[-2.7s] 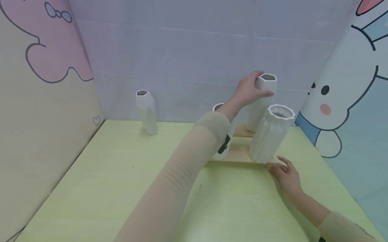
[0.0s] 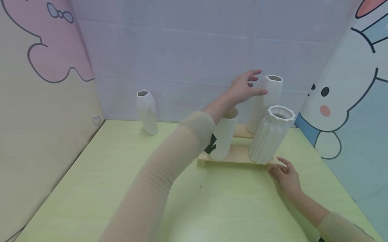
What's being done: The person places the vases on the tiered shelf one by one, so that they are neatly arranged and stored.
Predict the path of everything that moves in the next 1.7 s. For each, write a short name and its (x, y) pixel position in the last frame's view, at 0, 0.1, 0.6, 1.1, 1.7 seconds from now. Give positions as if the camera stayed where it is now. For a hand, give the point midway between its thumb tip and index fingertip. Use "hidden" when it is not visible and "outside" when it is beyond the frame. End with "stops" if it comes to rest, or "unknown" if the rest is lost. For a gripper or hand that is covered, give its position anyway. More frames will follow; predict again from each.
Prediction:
left hand: (264, 80) (263, 80) (256, 81) (240, 82) (206, 84)

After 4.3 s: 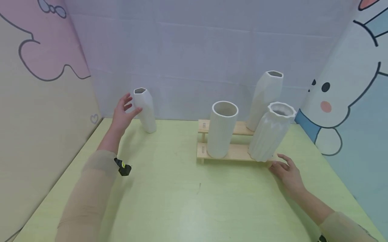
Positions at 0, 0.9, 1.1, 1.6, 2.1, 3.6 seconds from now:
white faceted vase: (145, 110) (148, 109) (148, 109) (146, 109) (148, 110) (154, 108)
left hand: (134, 100) (138, 94) (138, 94) (139, 94) (140, 95) (145, 88)

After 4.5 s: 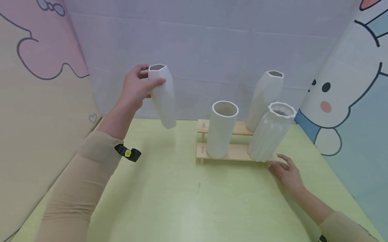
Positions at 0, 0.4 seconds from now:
white faceted vase: (162, 96) (173, 88)
left hand: (157, 73) (167, 64)

